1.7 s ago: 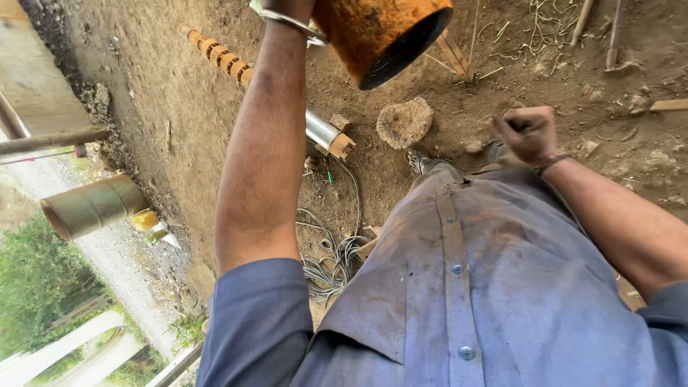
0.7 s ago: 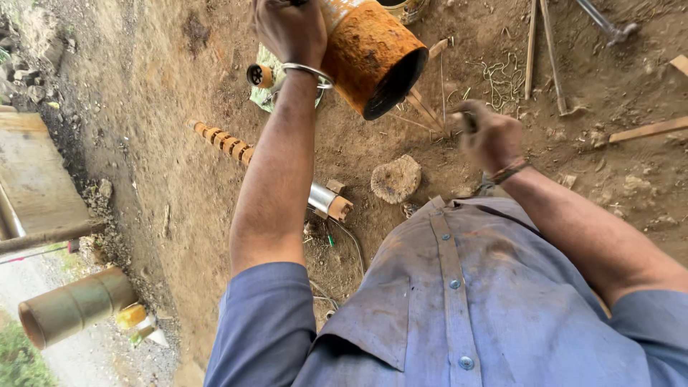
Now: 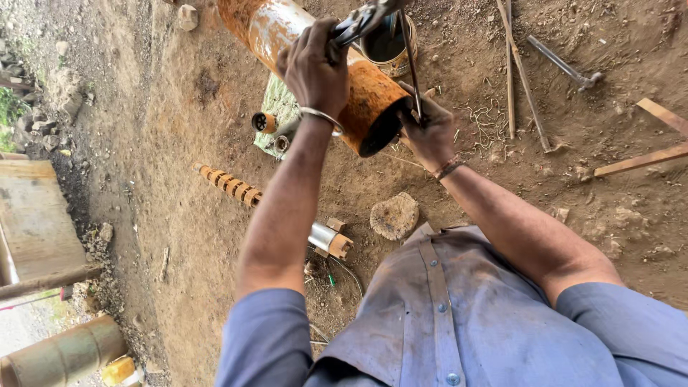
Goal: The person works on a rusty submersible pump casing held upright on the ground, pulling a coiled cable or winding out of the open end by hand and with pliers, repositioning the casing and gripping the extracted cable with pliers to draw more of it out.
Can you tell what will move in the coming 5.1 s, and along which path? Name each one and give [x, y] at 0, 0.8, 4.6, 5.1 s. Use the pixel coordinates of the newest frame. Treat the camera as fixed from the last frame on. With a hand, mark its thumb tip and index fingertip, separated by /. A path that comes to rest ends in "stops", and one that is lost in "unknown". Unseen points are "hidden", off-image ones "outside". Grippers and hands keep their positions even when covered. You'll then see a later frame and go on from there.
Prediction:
long screwdriver with blue handle: [413, 75] [508, 58] [367, 153] [405, 151]
left hand: [350, 34]/[341, 18] [331, 49]/[330, 35] unknown
right hand: [398, 113]/[403, 90] [486, 105]/[484, 111] [390, 127]/[384, 112] [389, 139]/[385, 145]

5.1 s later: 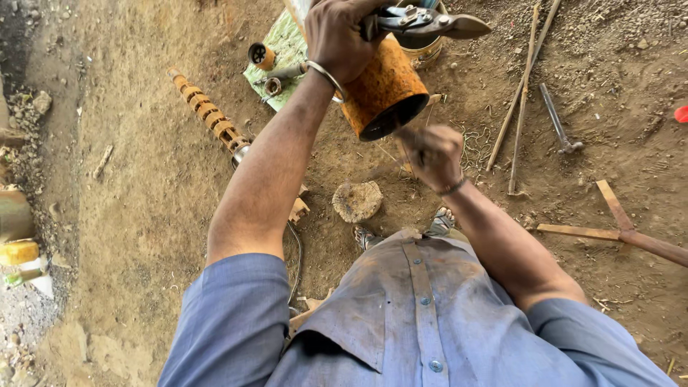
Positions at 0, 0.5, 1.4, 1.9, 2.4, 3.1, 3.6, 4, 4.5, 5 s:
long screwdriver with blue handle: [415, 148] [514, 182] [430, 218] [408, 186] [394, 175] [395, 166] [406, 138] [399, 152] [391, 148] [397, 182]
metal snips with black handles: [419, 23] hidden hidden hidden hidden hidden [388, 25] [405, 55] [400, 55] [398, 64]
right hand: [407, 133]/[401, 137] [490, 198]/[497, 199] [441, 254]/[445, 232] [418, 225]/[419, 205] [394, 216]/[400, 223] [395, 187]/[396, 188] [410, 155]/[416, 159] [409, 151]/[393, 161] [395, 160]/[389, 141] [398, 212]/[395, 207]

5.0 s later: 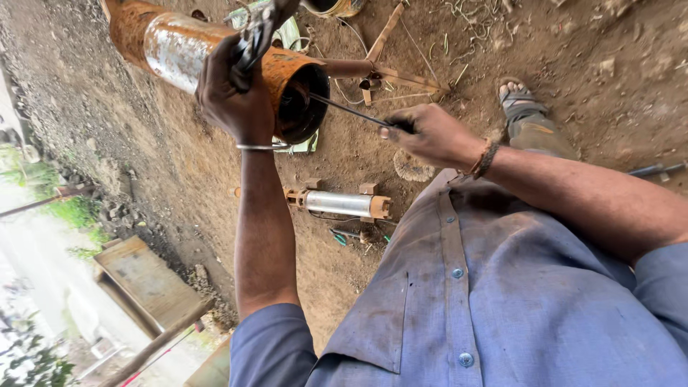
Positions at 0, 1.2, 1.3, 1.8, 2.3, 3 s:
long screwdriver with blue handle: [363, 115] [371, 105] [372, 94] [374, 87] [398, 132] [371, 153]
metal snips with black handles: [256, 38] [221, 79] [234, 63] [235, 66] [225, 82] [195, 156]
left hand: [256, 53]/[238, 38] [229, 55]/[218, 56] [238, 48]/[227, 49] [229, 65]/[215, 48] [231, 63]/[206, 55] [207, 107]/[198, 102]
right hand: [386, 137]/[387, 135] [400, 123]/[398, 110] [404, 118]/[401, 103] [413, 103]/[406, 83] [443, 142]/[427, 116] [406, 167]/[397, 149]

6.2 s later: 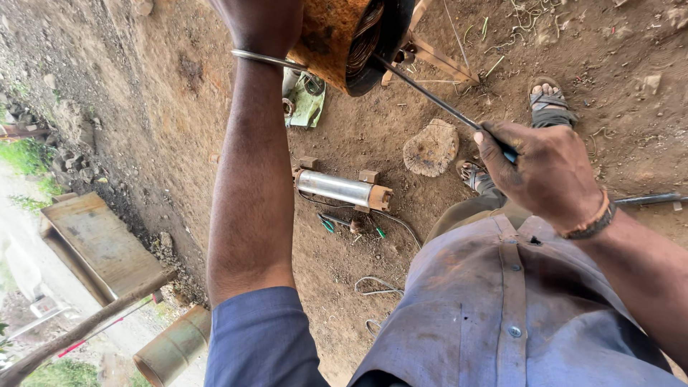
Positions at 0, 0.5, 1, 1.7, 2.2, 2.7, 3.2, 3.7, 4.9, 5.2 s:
long screwdriver with blue handle: [449, 109] [440, 105] [407, 104] [398, 72] [418, 20] [416, 37] [431, 42] outside outside outside
metal snips with black handles: hidden hidden hidden outside [347, 9] outside outside outside outside outside
right hand: [484, 143]/[488, 140] [475, 137]/[475, 140] [428, 117]/[423, 124] [407, 82]/[413, 108] [427, 14]/[413, 30] [419, 27]/[427, 55] [441, 57]/[446, 69] outside outside outside

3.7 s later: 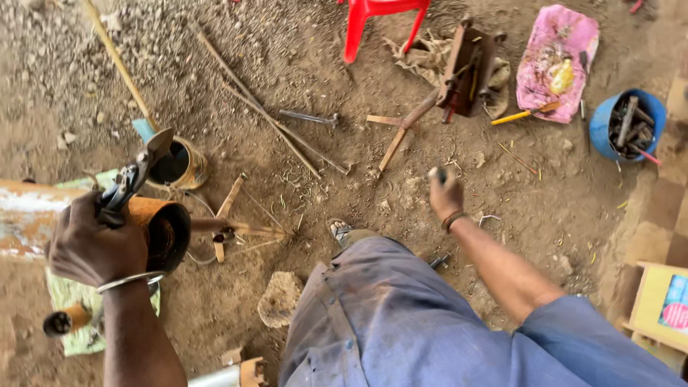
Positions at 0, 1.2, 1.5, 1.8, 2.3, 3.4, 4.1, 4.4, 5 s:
long screwdriver with blue handle: [441, 175] [471, 91] stops
metal snips with black handles: [131, 178] [139, 171] [231, 154] [246, 205] [258, 244] [218, 234] [237, 223] [234, 226] [236, 231]
left hand: [109, 216]/[107, 206] [133, 198]/[92, 184] [270, 169]/[259, 159] [269, 214]/[275, 221] [279, 254]/[301, 253] [244, 213]/[268, 198] [232, 241]/[262, 213] [234, 260]/[248, 239] [277, 235]/[249, 237]
right hand: [433, 170]/[434, 178] [375, 104]/[373, 100] [315, 207]/[307, 207] [309, 242]/[314, 239] [309, 257]/[324, 266] [247, 248]/[263, 235] [247, 258]/[249, 247] [253, 250]/[248, 246] [252, 248]/[264, 244]

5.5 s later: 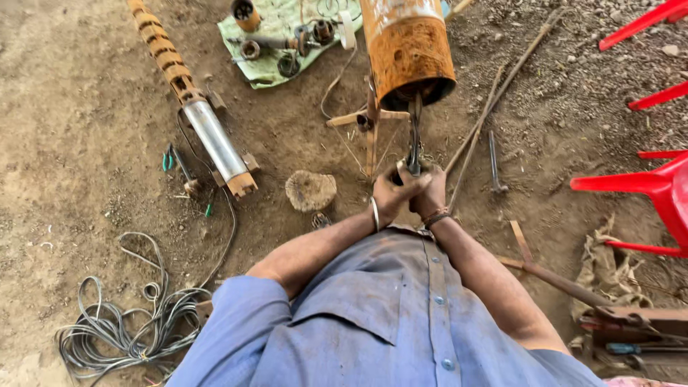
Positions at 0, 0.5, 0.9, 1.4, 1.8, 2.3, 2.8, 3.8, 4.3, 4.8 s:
metal snips with black handles: [415, 145] [414, 140] [415, 138] [456, 206] [492, 236] [490, 229] [487, 222] [488, 234] [513, 231] [514, 231]
left hand: [423, 182]/[421, 170] [419, 187]/[402, 155] [422, 176]/[417, 171] [398, 125]/[402, 133] [410, 88]/[405, 93] [405, 99]/[397, 100] [420, 99]/[362, 85] [437, 120]/[405, 109] [446, 86]/[412, 94] [436, 77]/[421, 89]
right hand: [401, 166]/[405, 174] [399, 156]/[400, 154] [402, 152]/[402, 157] [445, 223]/[452, 237] [472, 238]/[470, 255] [470, 238]/[471, 257] [469, 236]/[470, 252] [468, 239]/[472, 257] [495, 236]/[495, 254] [502, 243]/[505, 258]

